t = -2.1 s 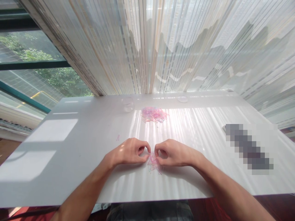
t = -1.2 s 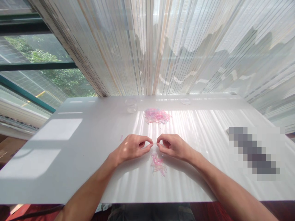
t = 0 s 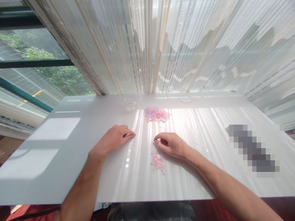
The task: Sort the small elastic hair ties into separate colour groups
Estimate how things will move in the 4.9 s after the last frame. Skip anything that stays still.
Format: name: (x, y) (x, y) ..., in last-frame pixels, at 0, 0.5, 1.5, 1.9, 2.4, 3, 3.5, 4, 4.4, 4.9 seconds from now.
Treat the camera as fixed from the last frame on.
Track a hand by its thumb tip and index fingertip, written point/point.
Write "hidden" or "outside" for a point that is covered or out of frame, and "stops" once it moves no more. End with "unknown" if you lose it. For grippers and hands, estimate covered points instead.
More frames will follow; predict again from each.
pale yellow hair tie: hidden hidden hidden hidden (156, 147) (155, 144) (147, 136) (135, 135) stops
left hand: (133, 134)/(134, 138) (136, 140)/(136, 137) (149, 153)/(153, 152) (150, 152)/(154, 155) (151, 149)/(153, 150) (149, 146)/(151, 148) (143, 138)/(144, 138) (132, 135)/(131, 138) (134, 136)/(133, 138) (134, 137)/(134, 138)
right hand: (157, 142)/(155, 144) (157, 142)/(155, 144) (164, 145)/(161, 147) (163, 145)/(160, 147) (159, 149)/(158, 150) (160, 148)/(159, 149) (162, 144)/(161, 146) (162, 145)/(161, 147) stops

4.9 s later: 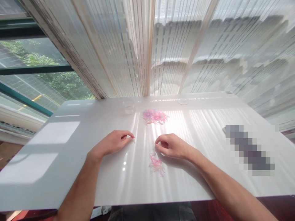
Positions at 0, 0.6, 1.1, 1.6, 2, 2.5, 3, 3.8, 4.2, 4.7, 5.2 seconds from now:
left hand: (133, 139)/(133, 141) (132, 141)/(130, 139) (133, 141)/(131, 142) (129, 135)/(129, 136) (133, 141)/(131, 137) (139, 141)/(138, 140) (138, 141)/(137, 137) (137, 142)/(135, 139) (137, 142)/(137, 141) (140, 140)/(139, 141) (134, 136)/(133, 139)

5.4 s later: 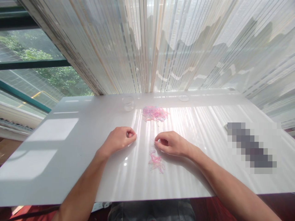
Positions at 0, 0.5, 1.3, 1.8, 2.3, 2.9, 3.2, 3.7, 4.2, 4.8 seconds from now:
left hand: (135, 136)/(133, 140) (126, 124)/(125, 128) (134, 143)/(136, 146) (131, 140)/(133, 144) (135, 139)/(134, 134) (134, 137)/(135, 135) (132, 142)/(133, 133) (149, 158)/(153, 153) (153, 166)/(154, 152) (153, 167)/(155, 159)
right hand: (159, 144)/(157, 146) (159, 144)/(157, 146) (157, 143)/(156, 145) (158, 143)/(156, 146) (158, 143)/(157, 146) (157, 143)/(156, 145) (157, 141)/(156, 143) (159, 145)/(161, 148) (166, 158)/(163, 156) (164, 164)/(160, 162)

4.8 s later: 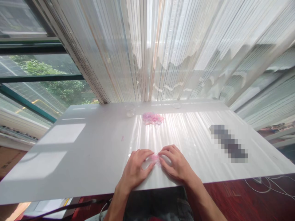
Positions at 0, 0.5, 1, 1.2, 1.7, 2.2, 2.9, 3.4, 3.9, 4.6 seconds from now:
left hand: (153, 162)/(154, 155) (152, 161)/(153, 155) (150, 159)/(153, 154) (150, 159)/(153, 155) (150, 159)/(153, 155) (147, 161)/(149, 162) (149, 158)/(151, 160) (153, 160)/(155, 160) (153, 160)/(155, 160) (144, 158)/(145, 161)

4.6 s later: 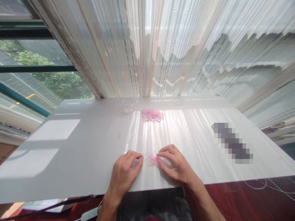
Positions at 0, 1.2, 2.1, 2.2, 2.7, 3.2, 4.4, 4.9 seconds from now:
pale translucent hair tie: hidden (150, 168) (129, 138) (128, 135) (132, 135) (133, 135) (130, 135) (133, 135)
left hand: (141, 157)/(142, 160) (147, 167)/(147, 173) (127, 140)/(127, 140) (127, 138)/(126, 137) (130, 138)/(131, 137) (131, 138)/(131, 138) (128, 139)/(128, 135) (130, 137)/(131, 134)

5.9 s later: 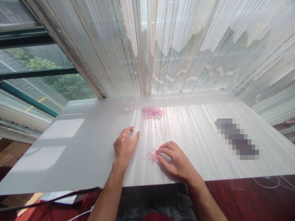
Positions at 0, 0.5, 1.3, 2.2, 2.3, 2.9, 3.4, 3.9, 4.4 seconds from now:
left hand: (135, 133)/(132, 129) (135, 132)/(134, 128) (134, 135)/(133, 131) (145, 153)/(147, 151) (144, 152)/(146, 152) (146, 156)/(148, 155) (146, 154)/(149, 151) (151, 154)/(154, 153) (150, 154)/(152, 155)

